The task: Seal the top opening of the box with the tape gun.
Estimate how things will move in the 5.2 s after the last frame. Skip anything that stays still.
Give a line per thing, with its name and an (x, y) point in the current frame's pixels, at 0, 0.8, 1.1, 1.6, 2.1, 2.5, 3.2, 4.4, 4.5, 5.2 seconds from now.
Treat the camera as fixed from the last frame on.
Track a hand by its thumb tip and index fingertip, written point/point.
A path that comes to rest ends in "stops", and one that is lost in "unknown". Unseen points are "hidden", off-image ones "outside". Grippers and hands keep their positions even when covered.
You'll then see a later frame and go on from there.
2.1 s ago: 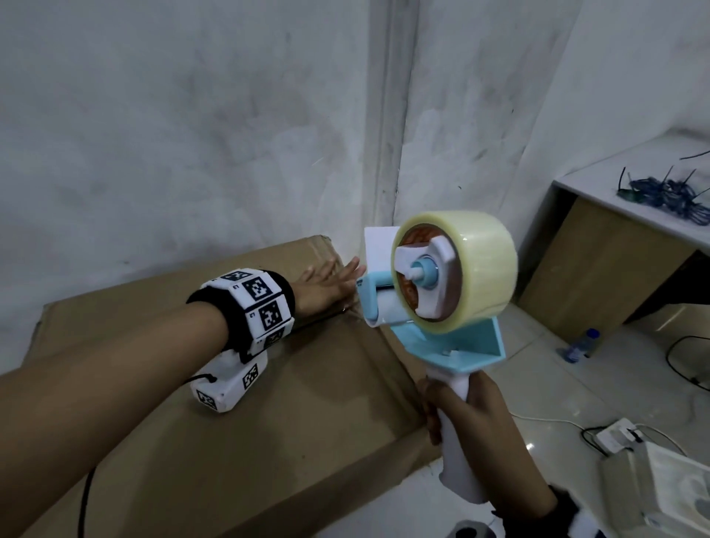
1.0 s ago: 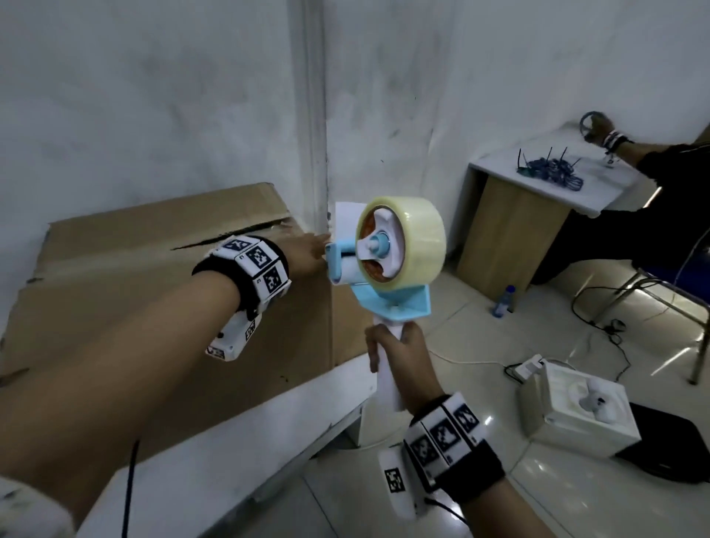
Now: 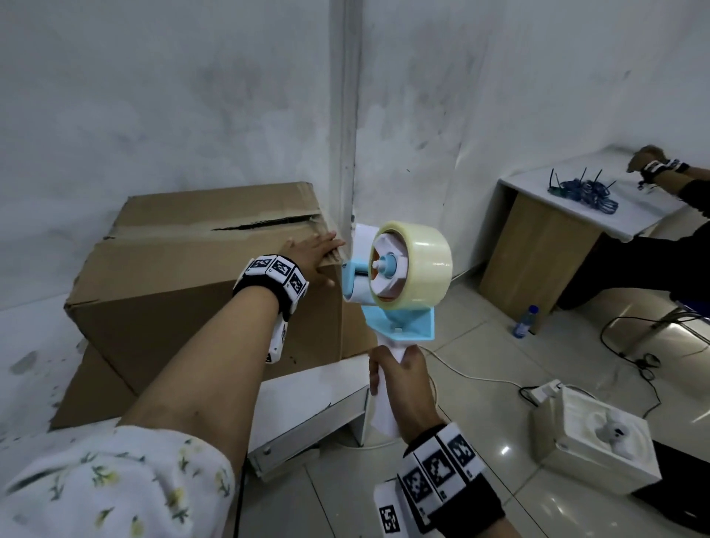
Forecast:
blue and white tape gun with clear tape roll: (397, 302) (387, 300) (386, 299) (384, 298) (416, 265) (392, 303) (386, 274) (378, 219) (368, 222) (395, 235)
left hand: (332, 284)/(341, 239) (340, 250)/(344, 237) (341, 253)/(343, 240) (343, 252)/(345, 241) (346, 255)/(344, 240) (351, 255)/(346, 239) (343, 250)/(343, 237) (334, 263)/(342, 239) (337, 266)/(340, 245) (342, 273)/(337, 271)
right hand: (371, 349)/(372, 360) (363, 330)/(370, 344) (362, 329)/(366, 341) (365, 334)/(368, 339) (386, 299)/(392, 313) (365, 335)/(371, 347) (383, 316)/(390, 315) (353, 249)/(360, 251) (345, 256)/(353, 253) (372, 271)/(371, 253)

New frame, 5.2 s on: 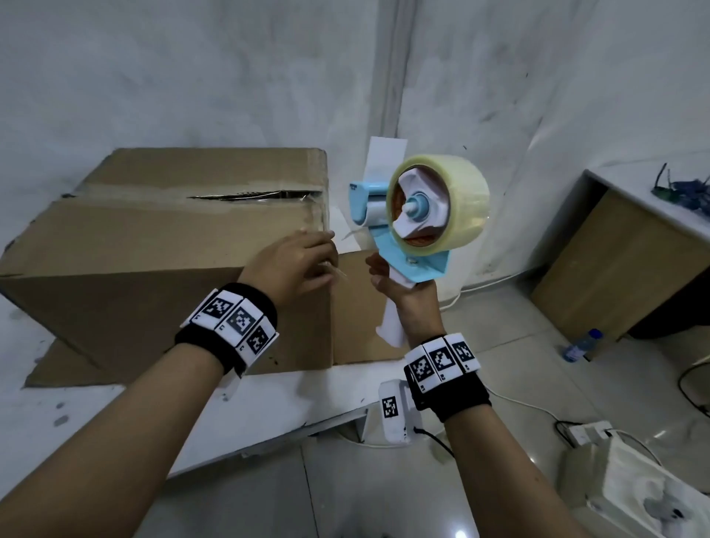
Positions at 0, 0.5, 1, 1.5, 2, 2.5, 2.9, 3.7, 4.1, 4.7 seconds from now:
blue and white tape gun with clear tape roll: (413, 238) (393, 235) (398, 220) (430, 175) (368, 165) (397, 156) (383, 150) (374, 139) (376, 141) (379, 143)
left hand: (330, 281)/(326, 276) (336, 268)/(336, 237) (333, 261)/(319, 231) (341, 217)/(329, 218) (324, 181)/(318, 161) (329, 184)/(322, 157) (324, 161)/(311, 150) (326, 156)/(328, 159) (326, 154)/(329, 160) (352, 156)/(340, 162)
right hand: (373, 282)/(377, 258) (366, 276)/(364, 257) (355, 257)/(353, 244) (380, 203)/(386, 199) (330, 190)/(333, 181) (360, 181)/(357, 173) (354, 182)/(359, 155) (346, 167)/(347, 153) (346, 169)/(346, 157) (350, 169)/(350, 158)

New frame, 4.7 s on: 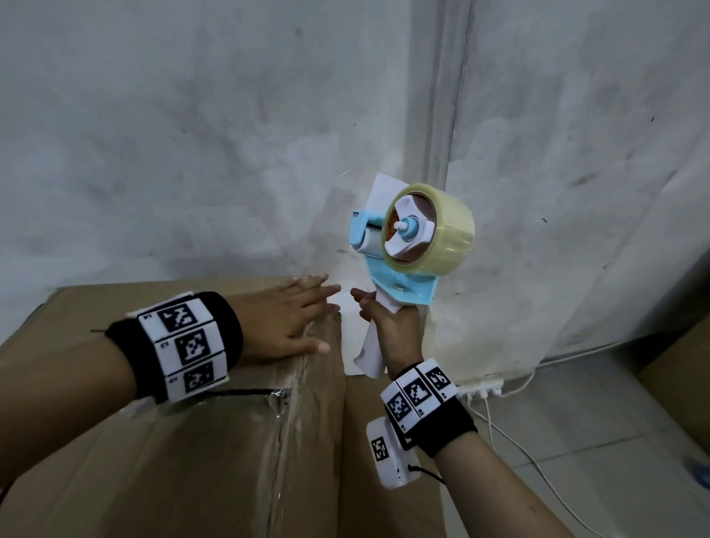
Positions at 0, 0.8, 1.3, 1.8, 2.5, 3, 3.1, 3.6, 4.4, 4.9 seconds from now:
blue and white tape gun with clear tape roll: (405, 264) (393, 331) (337, 442) outside outside outside outside outside outside outside
left hand: (336, 351)/(343, 299) outside/(292, 450) outside/(253, 526) outside outside outside outside outside outside outside
right hand: (360, 301)/(358, 292) (338, 393)/(333, 385) (276, 528)/(293, 471) outside outside outside outside outside outside outside

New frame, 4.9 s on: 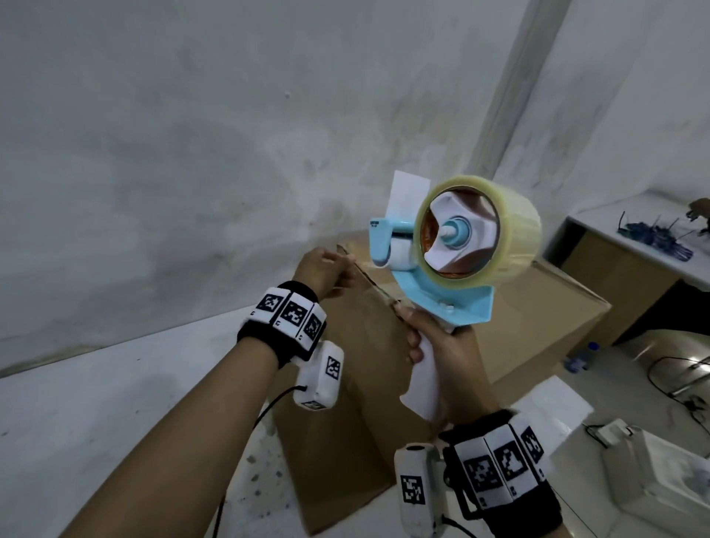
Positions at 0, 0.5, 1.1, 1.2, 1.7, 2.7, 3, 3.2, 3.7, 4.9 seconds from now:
blue and white tape gun with clear tape roll: (446, 280) (510, 308) (499, 312) (498, 313) (504, 310) (425, 366) (455, 322) (436, 252) (403, 246) (404, 253)
left hand: (354, 256)/(351, 263) (399, 318)/(377, 281) (406, 330)/(383, 295) (402, 341)/(383, 307) (360, 278)/(401, 305) (324, 283)/(334, 280) (325, 232)/(324, 244) (336, 212)/(337, 225) (349, 235)/(341, 247) (340, 228)/(347, 229)
right hand: (405, 310)/(411, 322) (452, 337)/(462, 315) (463, 348)/(454, 321) (464, 348)/(454, 321) (438, 342)/(425, 332) (362, 397)/(383, 396) (404, 362)/(415, 390) (392, 296)/(401, 321) (374, 288)/(373, 306) (375, 284)/(373, 301)

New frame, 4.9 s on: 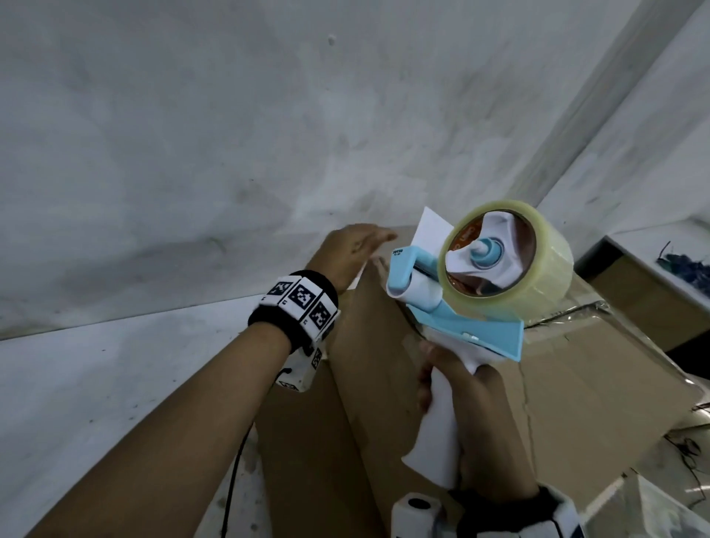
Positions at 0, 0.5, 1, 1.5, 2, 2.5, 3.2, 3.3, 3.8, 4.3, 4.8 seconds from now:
blue and white tape gun with clear tape roll: (477, 311) (470, 304) (493, 323) (511, 363) (577, 447) (551, 417) outside outside outside outside outside
left hand: (376, 238)/(383, 238) (382, 261)/(389, 258) (374, 302)/(394, 266) (339, 310)/(394, 272) (388, 313)/(413, 285) (414, 321)/(415, 293) (431, 332)/(435, 309) (444, 341)/(441, 314) (523, 463)/(519, 421) (558, 502)/(514, 433) (552, 477)/(518, 432)
right hand: (426, 346)/(420, 372) (420, 349)/(423, 378) (445, 353)/(442, 376) (472, 431)/(487, 479) (522, 502)/outside (515, 479)/(536, 525) outside outside outside outside outside

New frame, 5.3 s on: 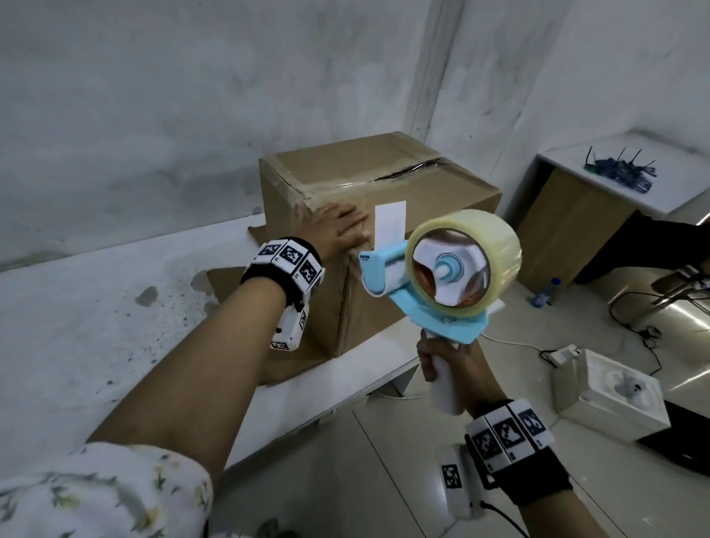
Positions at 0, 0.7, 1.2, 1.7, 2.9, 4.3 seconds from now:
blue and white tape gun with clear tape roll: (446, 297) (413, 313) (484, 262) (384, 203) (384, 214) (378, 188)
left hand: (372, 232)/(367, 212) (370, 261)/(363, 212) (374, 262)/(362, 210) (355, 262)/(340, 245) (346, 261)/(340, 257) (328, 217)/(304, 198)
right hand: (418, 350)/(432, 359) (406, 355)/(411, 363) (450, 290)/(450, 313) (354, 251)/(358, 226) (354, 255)/(355, 238) (342, 216)/(350, 207)

